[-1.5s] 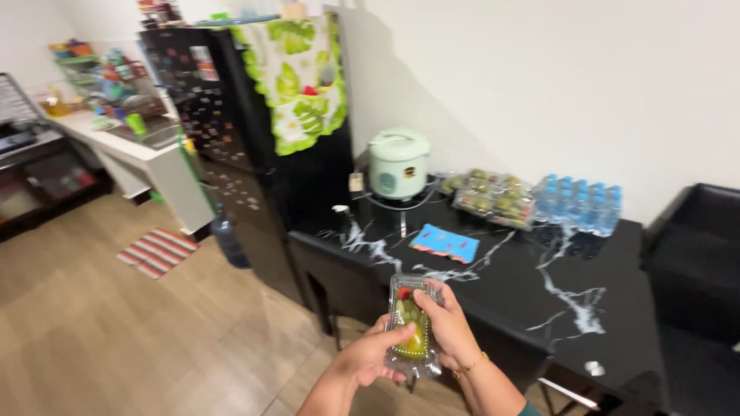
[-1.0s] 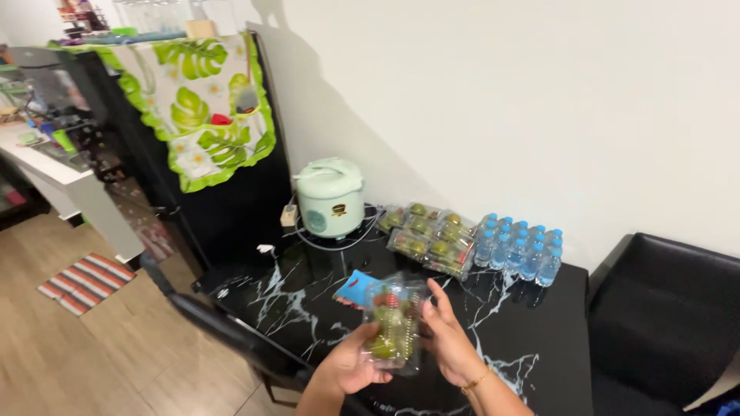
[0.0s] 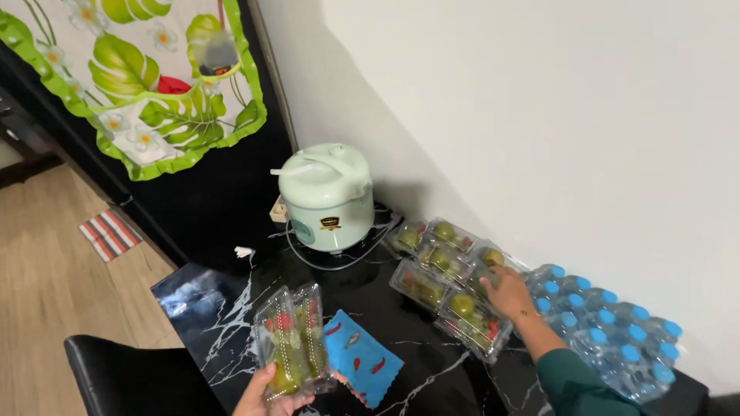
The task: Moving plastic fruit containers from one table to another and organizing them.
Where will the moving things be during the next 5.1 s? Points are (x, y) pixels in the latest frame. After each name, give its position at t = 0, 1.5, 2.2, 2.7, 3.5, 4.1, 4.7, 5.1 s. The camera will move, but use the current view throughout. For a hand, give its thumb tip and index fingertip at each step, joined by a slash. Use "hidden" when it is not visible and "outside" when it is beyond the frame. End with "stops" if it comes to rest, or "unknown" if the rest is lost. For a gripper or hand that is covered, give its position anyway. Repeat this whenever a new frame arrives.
stack of clear plastic fruit containers: (293, 342) (258, 335) (258, 336) (275, 339) (263, 336) (262, 335) (266, 335) (289, 327)
left hand: (272, 365)/(295, 351) (246, 357)/(263, 347) (246, 357)/(262, 350) (266, 360)/(276, 350) (249, 362)/(262, 346) (250, 359)/(262, 347) (256, 357)/(263, 344) (283, 347)/(298, 343)
right hand: (481, 280)/(490, 268) (416, 259)/(422, 249) (390, 296)/(392, 271) (410, 280)/(417, 256) (394, 237)/(401, 225) (388, 292)/(387, 268) (463, 266)/(466, 264) (426, 354)/(427, 341)

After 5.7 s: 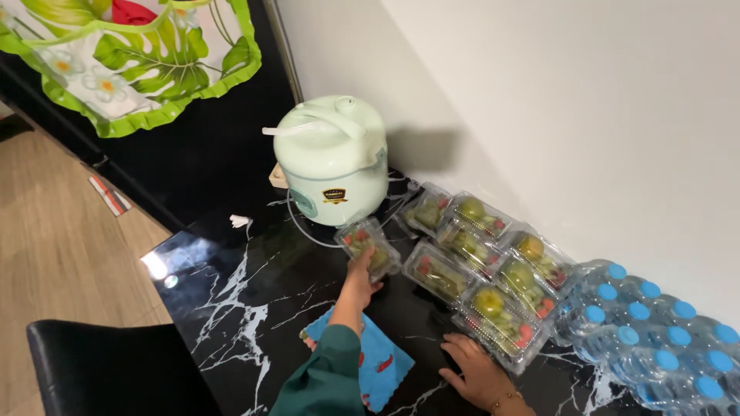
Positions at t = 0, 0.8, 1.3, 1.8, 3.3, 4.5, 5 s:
stack of clear plastic fruit containers: (369, 247) (392, 228) (391, 226) (397, 225) (409, 332) hidden hidden
left hand: (371, 248)/(372, 251) (398, 224)/(365, 239) (388, 224)/(367, 246) (394, 235)/(411, 237) outside unknown
right hand: (444, 371)/(443, 343) (439, 368)/(439, 340) (438, 367)/(442, 337) (438, 364)/(441, 328) outside unknown

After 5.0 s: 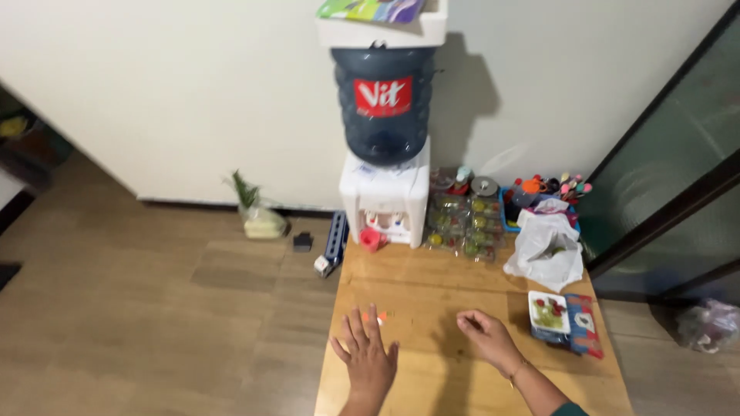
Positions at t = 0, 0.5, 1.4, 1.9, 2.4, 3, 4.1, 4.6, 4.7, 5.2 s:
stack of clear plastic fruit containers: (479, 251) (479, 251) (480, 248) (484, 262) (541, 232) outside hidden hidden hidden hidden
left hand: (396, 345)/(369, 308) (449, 269)/(429, 238) (470, 247)/(462, 253) (473, 262)/(469, 266) (521, 233)/(513, 233) outside unknown
right hand: (461, 322)/(458, 320) (487, 267)/(488, 264) (499, 248)/(499, 255) (497, 270)/(496, 273) (563, 244)/(564, 245) outside unknown

